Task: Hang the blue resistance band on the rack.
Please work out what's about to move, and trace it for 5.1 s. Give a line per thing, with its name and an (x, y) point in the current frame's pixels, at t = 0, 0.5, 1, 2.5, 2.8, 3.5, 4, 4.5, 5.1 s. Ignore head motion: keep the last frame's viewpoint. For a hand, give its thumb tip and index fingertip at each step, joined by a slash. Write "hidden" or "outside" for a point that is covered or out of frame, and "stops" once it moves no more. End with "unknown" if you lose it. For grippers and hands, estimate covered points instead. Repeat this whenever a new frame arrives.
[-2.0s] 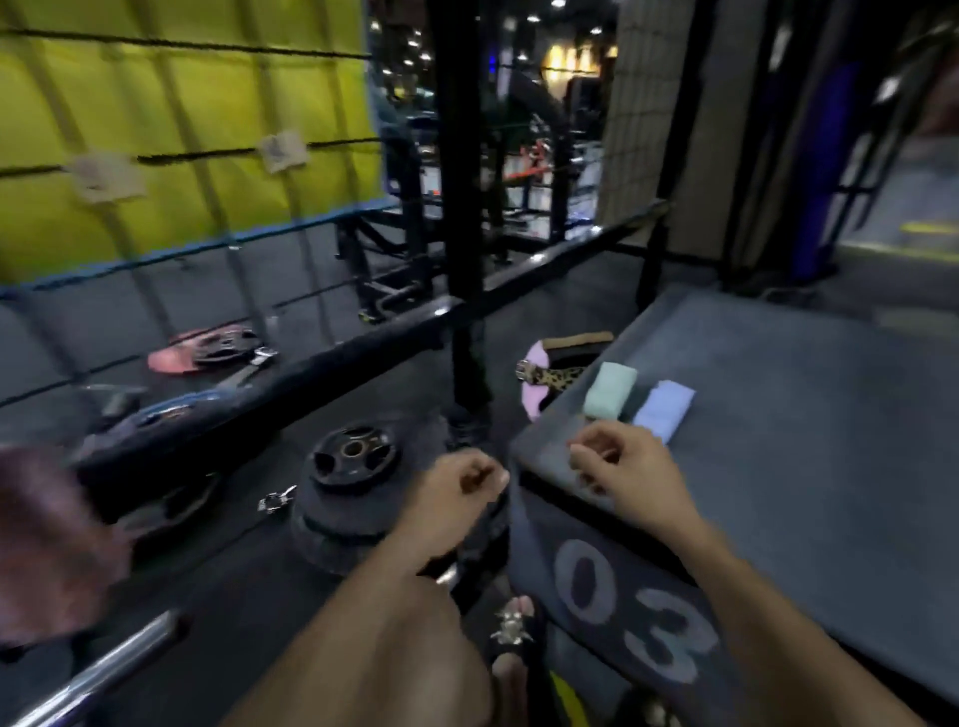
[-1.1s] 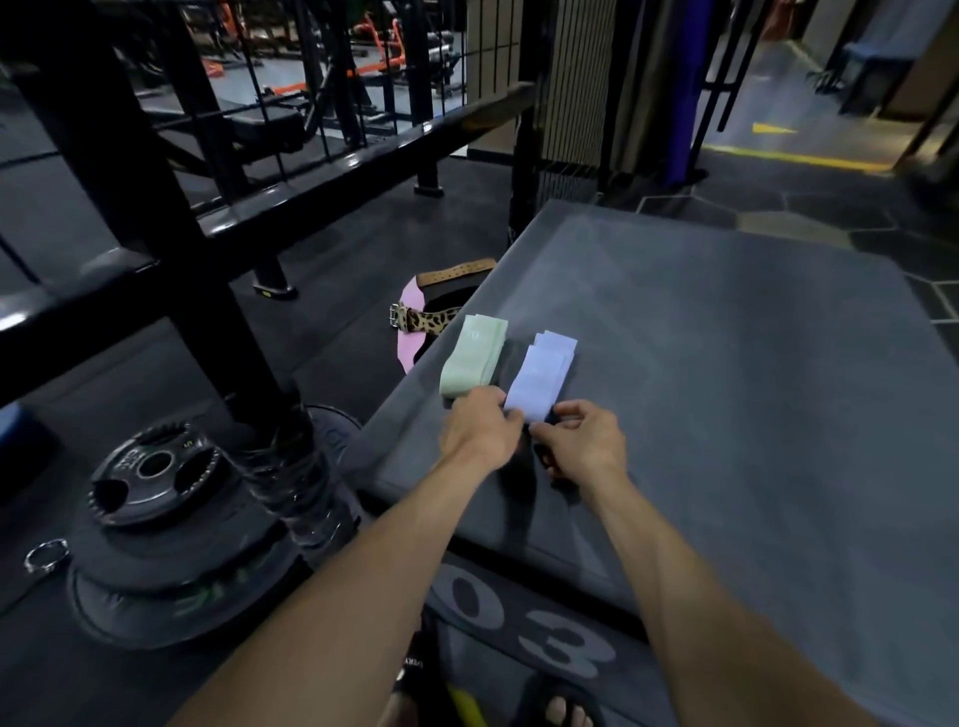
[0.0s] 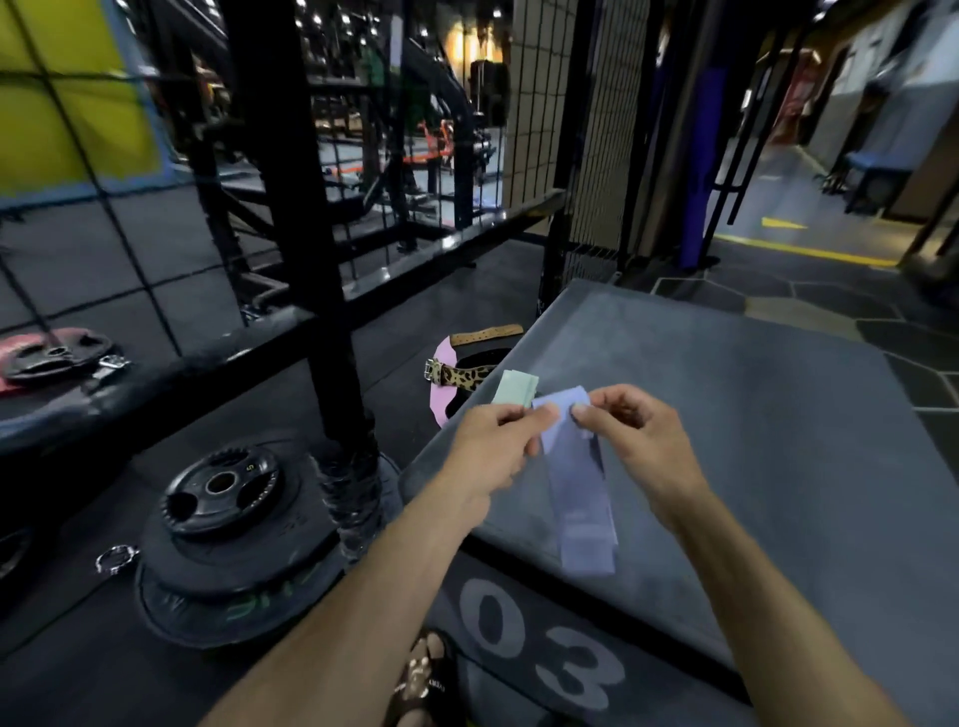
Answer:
blue resistance band bundle: (577, 477) (346, 557) (28, 677) hidden hidden outside outside outside outside
left hand: (556, 406)/(541, 436) (339, 505)/(323, 563) (168, 695)/(164, 456) outside outside outside outside outside outside
right hand: (575, 409)/(584, 415) (379, 451)/(391, 470) (98, 535)/(123, 567) outside outside outside outside outside outside

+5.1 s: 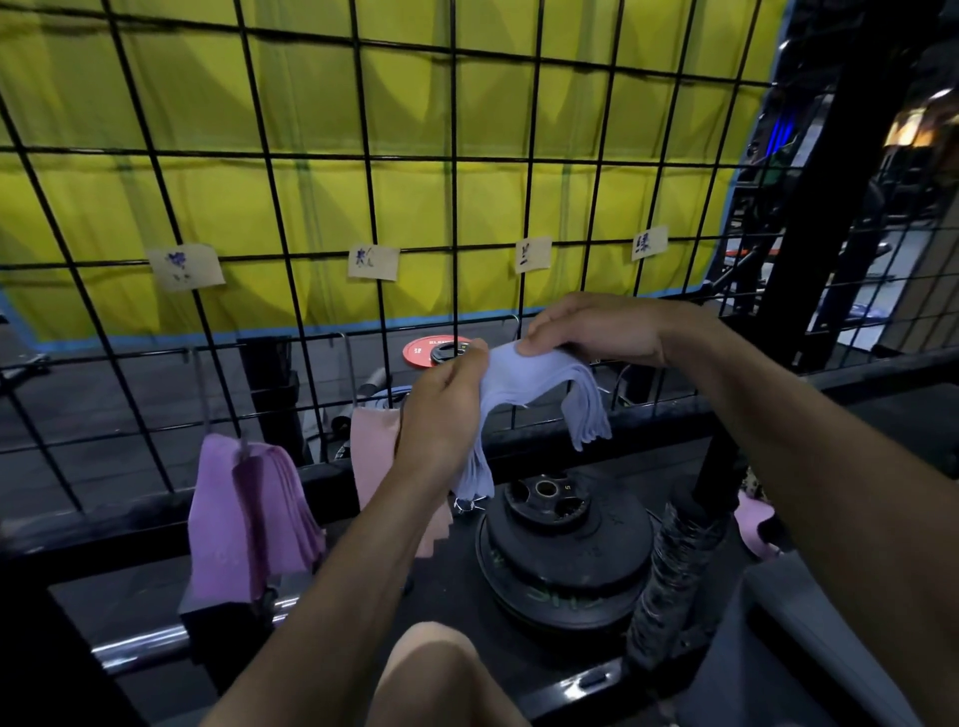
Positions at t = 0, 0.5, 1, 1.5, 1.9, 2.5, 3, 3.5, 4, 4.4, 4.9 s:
blue resistance band bundle: (524, 378) (522, 384) (534, 385) (536, 387) (538, 383) (531, 391) (528, 395) (521, 383) (523, 384) (533, 391) (532, 397)
left hand: (484, 338)/(493, 396) (488, 343)/(470, 401) (489, 348)/(475, 411) (497, 353)/(475, 404) (495, 358)/(494, 411) (499, 344)/(534, 374) (510, 349)/(539, 378) (505, 356)/(534, 377) (515, 355)/(526, 387) (512, 361)/(534, 390) (532, 363)/(527, 423)
right hand: (511, 352)/(537, 369) (513, 356)/(550, 362) (514, 377)/(534, 384) (526, 359)/(542, 377) (524, 353)/(539, 381) (521, 352)/(532, 376) (524, 350)/(524, 374) (507, 344)/(519, 377) (515, 344)/(519, 365) (533, 367)/(533, 374) (520, 361)/(532, 404)

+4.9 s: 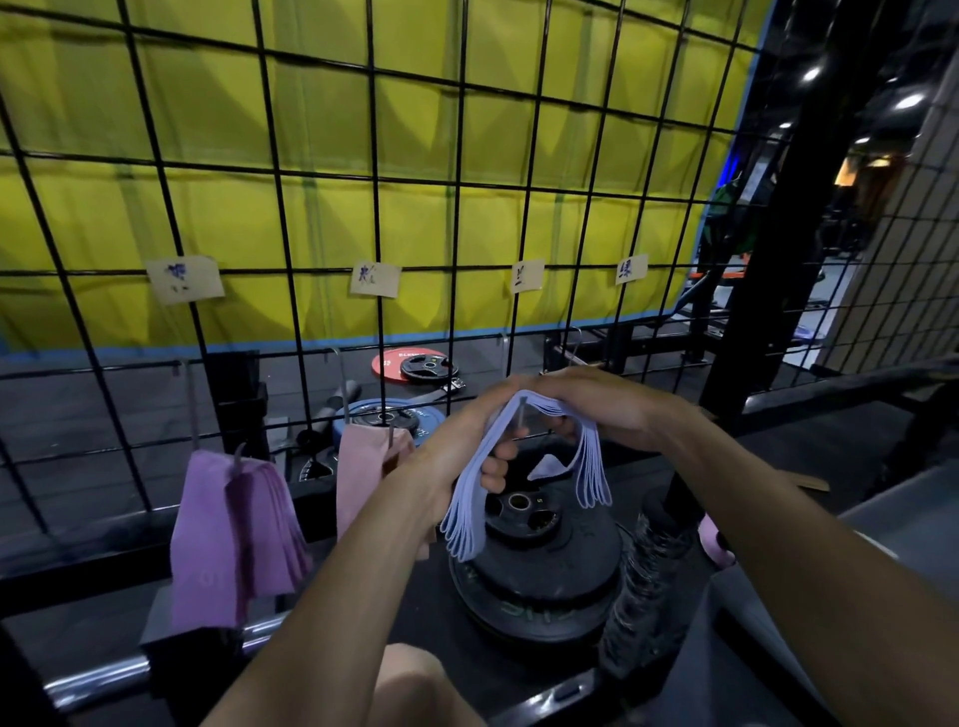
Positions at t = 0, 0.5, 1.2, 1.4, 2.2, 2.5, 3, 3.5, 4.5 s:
blue resistance band bundle: (524, 412) (522, 427) (524, 426) (522, 427) (523, 430) (527, 430) (525, 475) (522, 476) (515, 475)
left hand: (526, 380)/(519, 438) (521, 401)/(515, 428) (524, 411)/(527, 421) (521, 405)/(522, 434) (507, 392)/(511, 431) (514, 399)/(505, 436) (509, 479)/(525, 465) (503, 537)/(516, 533) (501, 520)/(515, 524)
right hand: (513, 377)/(523, 419) (515, 399)/(527, 411) (519, 405)/(510, 424) (521, 404)/(518, 424) (528, 413)/(518, 423) (522, 394)/(521, 421) (518, 467)/(503, 463) (535, 515)/(526, 483) (516, 528)/(514, 559)

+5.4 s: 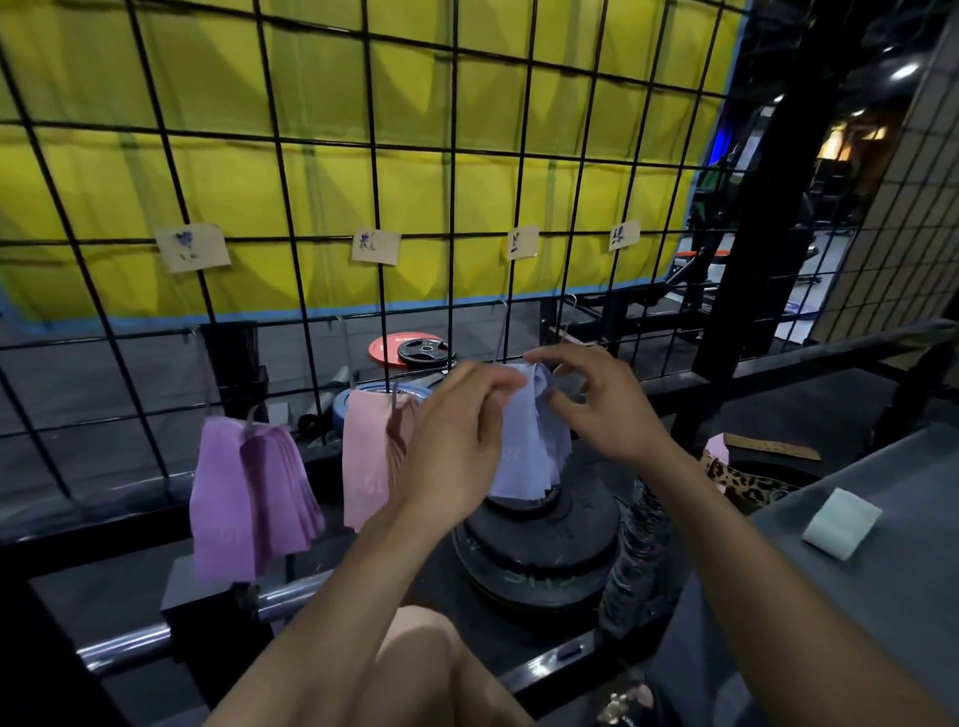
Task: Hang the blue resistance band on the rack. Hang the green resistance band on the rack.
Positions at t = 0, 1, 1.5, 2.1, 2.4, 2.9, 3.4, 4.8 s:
blue resistance band bundle: (529, 432) (524, 443) (524, 438) (526, 421) (514, 423) (503, 437) (527, 426) (527, 426)
green resistance band bundle: (842, 523) (842, 523) (842, 523) (842, 523) (842, 523) (842, 523) (842, 523) (863, 509)
left hand: (487, 393)/(520, 381) (506, 398)/(507, 380) (501, 414)/(495, 353) (544, 497)/(550, 439) (532, 523)/(546, 464) (495, 561)/(528, 541) (677, 550)/(703, 557) (826, 525)/(811, 527)
right hand: (547, 392)/(528, 358) (531, 386)/(528, 377) (521, 407)/(527, 382) (543, 417)/(540, 400) (523, 434)/(526, 409) (529, 457)/(549, 418) (744, 520)/(747, 498) (837, 523)/(851, 541)

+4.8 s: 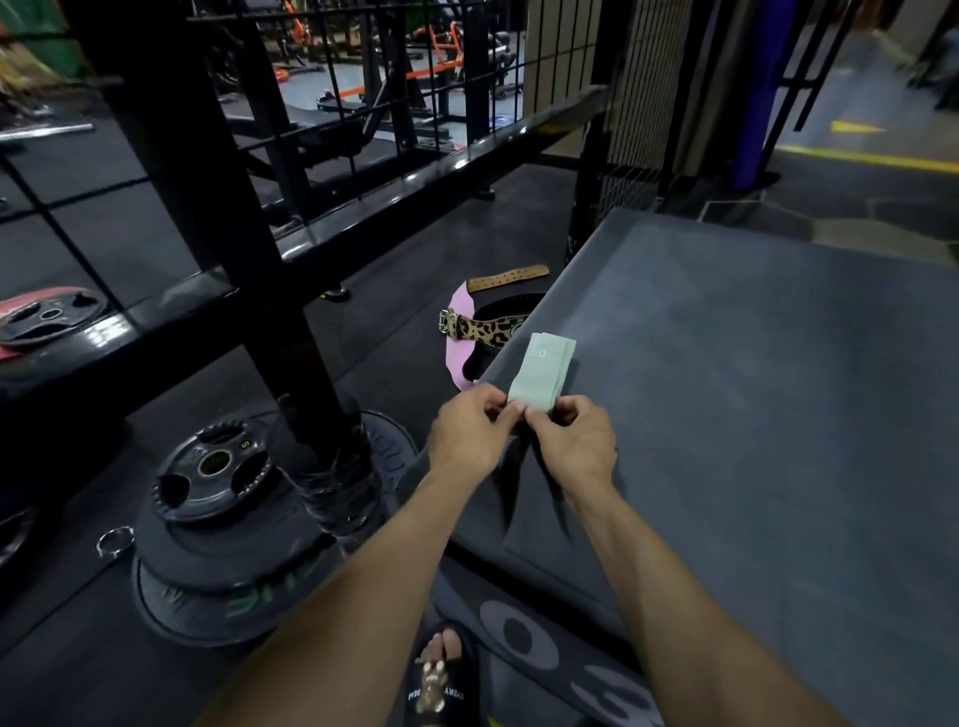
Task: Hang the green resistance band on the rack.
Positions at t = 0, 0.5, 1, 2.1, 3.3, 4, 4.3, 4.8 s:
green resistance band bundle: (541, 372) (508, 436) (118, 663) hidden outside outside outside outside
left hand: (517, 401)/(506, 406) (486, 381)/(474, 416) (51, 616)/(124, 686) unknown
right hand: (522, 399)/(545, 407) (501, 382)/(512, 391) (125, 502)/(135, 559) outside outside outside outside outside

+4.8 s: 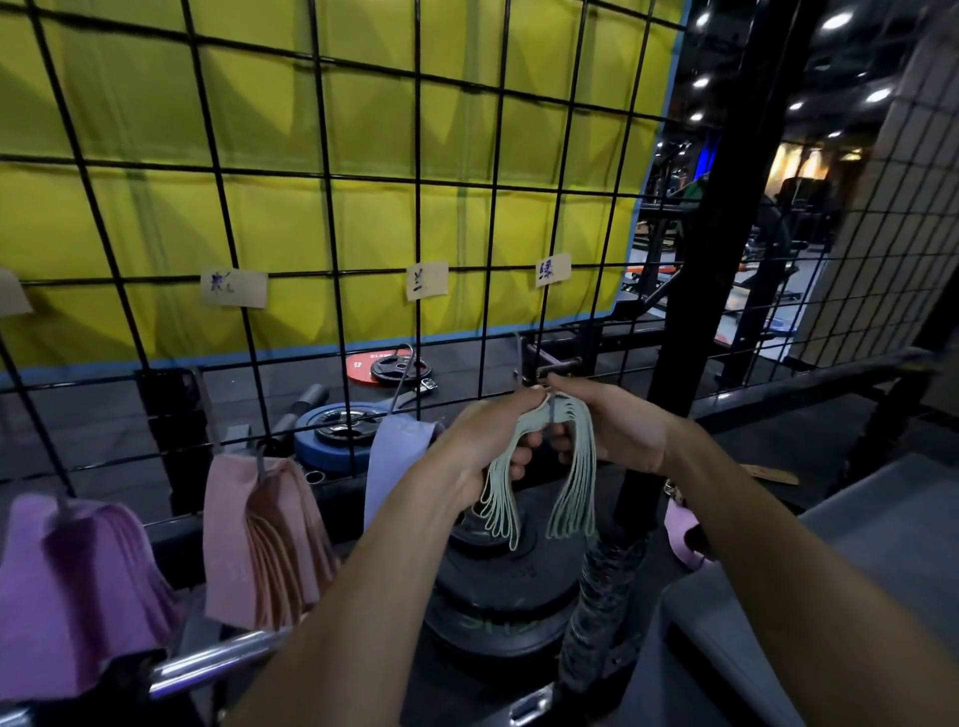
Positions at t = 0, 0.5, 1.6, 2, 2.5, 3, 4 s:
green resistance band bundle: (547, 435) (541, 464) (524, 475) (527, 476) (519, 481) (513, 480) (475, 502)
left hand: (545, 389)/(551, 420) (533, 385)/(543, 434) (514, 487)/(527, 488) (512, 510)/(529, 510) (505, 518)/(518, 512) (510, 523)/(513, 513) (370, 712)/(384, 691)
right hand: (543, 380)/(533, 420) (559, 403)/(526, 430) (548, 469)/(538, 436) (547, 482)/(540, 467) (534, 507)/(527, 488) (533, 498)/(506, 506) (247, 544)/(302, 467)

